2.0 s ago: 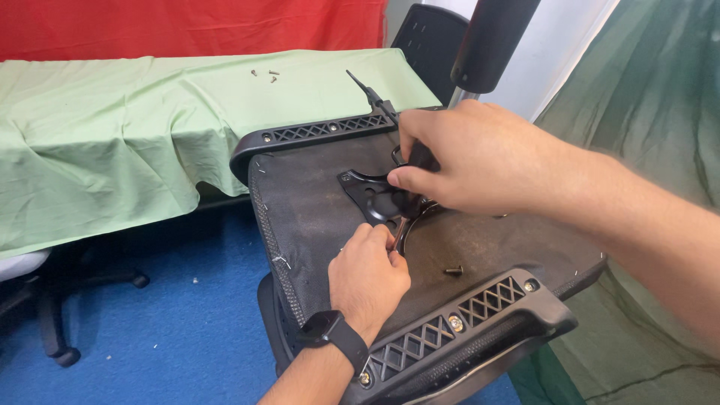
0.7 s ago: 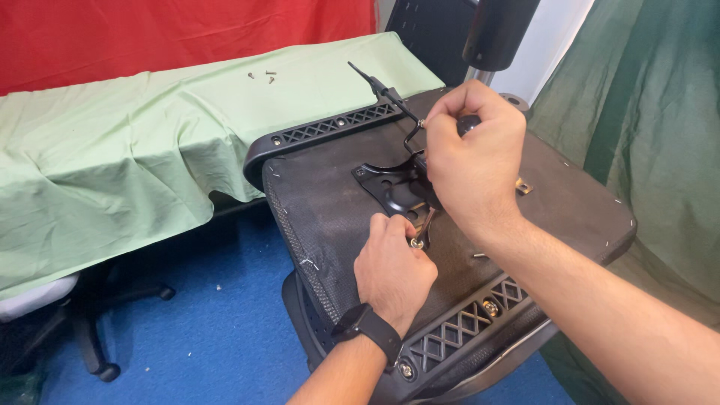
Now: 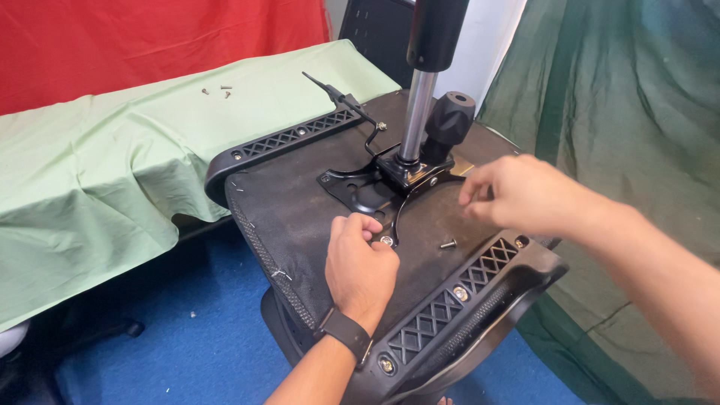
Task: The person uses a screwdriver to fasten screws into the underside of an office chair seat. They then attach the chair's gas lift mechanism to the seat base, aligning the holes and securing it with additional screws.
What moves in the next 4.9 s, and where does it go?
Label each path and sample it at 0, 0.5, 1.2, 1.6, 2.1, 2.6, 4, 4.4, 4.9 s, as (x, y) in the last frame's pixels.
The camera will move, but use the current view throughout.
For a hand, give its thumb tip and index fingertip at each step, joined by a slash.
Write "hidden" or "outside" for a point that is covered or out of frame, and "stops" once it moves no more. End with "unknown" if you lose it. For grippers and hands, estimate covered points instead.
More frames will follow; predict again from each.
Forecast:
black-handled screwdriver: (495, 203) (554, 217) (481, 123) (477, 126) (473, 129) (573, 192) (608, 269) (550, 246) (559, 259)
black office chair seat with armrests: (399, 219) (399, 219) (447, 189) (454, 185) (440, 191) (415, 199) (416, 224) (414, 228) (410, 232)
gas lift mechanism with mounting plate: (411, 169) (411, 169) (424, 162) (428, 160) (419, 163) (409, 167) (414, 186) (414, 187) (408, 187)
silver screw with washer: (381, 126) (381, 126) hidden hidden (430, 105) hidden (596, 196) (554, 190) (552, 202)
left hand: (378, 243)/(376, 231) (357, 231)/(350, 220) (401, 203)/(377, 179) (404, 209)/(390, 183) (398, 217)/(389, 192) (393, 219)/(385, 196) (418, 222)/(400, 201) (443, 228)/(417, 224) (446, 235)/(406, 216)
right hand: (469, 209)/(464, 198) (481, 186)/(482, 188) (420, 117)/(415, 112) (388, 134)/(378, 127) (415, 121)/(415, 118) (528, 155)/(523, 158) (538, 222)/(538, 224) (498, 193)/(494, 196) (512, 200)/(507, 200)

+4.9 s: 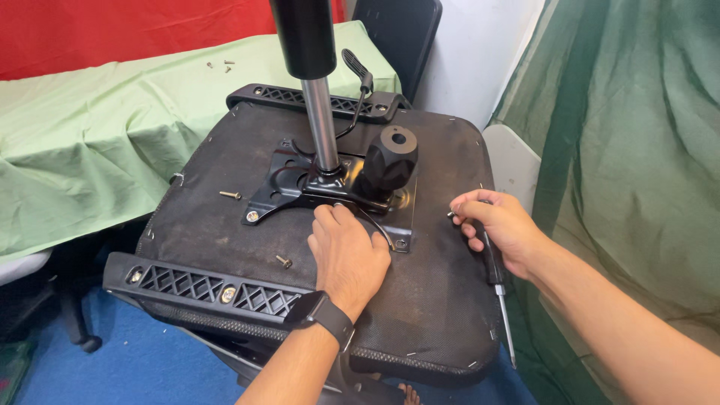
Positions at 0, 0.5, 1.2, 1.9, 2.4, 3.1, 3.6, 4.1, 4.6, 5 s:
black-handled screwdriver: (495, 276) (476, 315) (428, 379) (405, 392) (476, 318) (480, 296) (483, 291) stops
black office chair seat with armrests: (332, 225) (315, 232) (309, 241) (308, 244) (318, 244) (337, 249) stops
gas lift mechanism with mounting plate: (331, 181) (326, 186) (324, 195) (318, 198) (315, 199) (324, 196) (325, 191) stops
silver screw with washer: (451, 214) (439, 241) (398, 292) (353, 308) (427, 244) (412, 242) (421, 232) stops
left hand: (378, 234)/(343, 209) (357, 247)/(337, 221) (328, 277)/(320, 237) (311, 265)/(304, 257) (413, 279)/(395, 225) (412, 273)/(406, 235) (412, 264)/(405, 230) (415, 254)/(407, 241) (417, 254)/(405, 237) (420, 250)/(409, 233)
right hand: (458, 209)/(456, 208) (447, 239)/(445, 237) (407, 293)/(408, 290) (364, 302)/(360, 302) (436, 244)/(429, 240) (423, 240)/(415, 238) (430, 229)/(422, 228) (431, 229)/(424, 227) (428, 227)/(423, 226) (427, 226)/(420, 224)

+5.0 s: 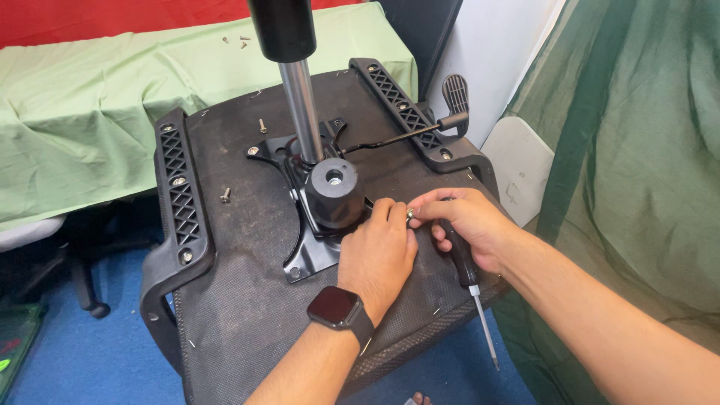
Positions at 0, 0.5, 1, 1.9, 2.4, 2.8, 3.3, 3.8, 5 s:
black-handled screwdriver: (469, 277) (465, 275) (462, 273) (465, 273) (465, 274) (465, 273) (465, 273) (467, 259) (269, 153)
gas lift mechanism with mounting plate: (315, 170) (315, 171) (312, 172) (316, 176) (317, 177) (318, 178) (317, 177) (324, 183) (324, 183)
silver screw with washer: (409, 214) (414, 211) (411, 211) (412, 212) (411, 211) (411, 210) (411, 209) (407, 199) (360, 211)
left hand: (411, 235)/(401, 218) (413, 234)/(405, 215) (354, 265)/(352, 260) (273, 260)/(293, 249) (276, 263)/(297, 245) (281, 263)/(299, 248) (303, 260)/(301, 254) (298, 259)/(303, 252) (256, 198)/(261, 200)
right hand: (420, 211)/(414, 210) (423, 208)/(416, 207) (421, 209)/(416, 205) (421, 209)/(416, 207) (420, 209)/(415, 207) (420, 210)/(415, 207) (420, 209)/(415, 206) (409, 198)/(407, 194) (245, 118)/(257, 78)

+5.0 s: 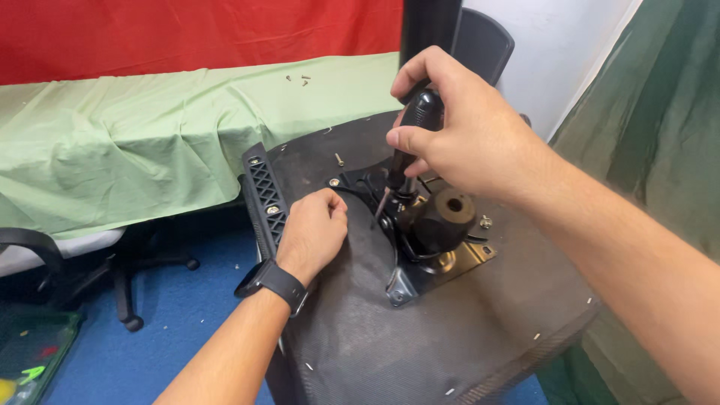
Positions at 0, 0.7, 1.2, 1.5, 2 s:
black-handled screwdriver: (401, 166) (324, 135) stops
left hand: (338, 209)/(339, 211) (329, 200)/(325, 184) (327, 200)/(324, 181) (329, 200)/(324, 176) (328, 197)/(324, 174)
right hand: (387, 135)/(400, 101) (318, 117)/(329, 96) stops

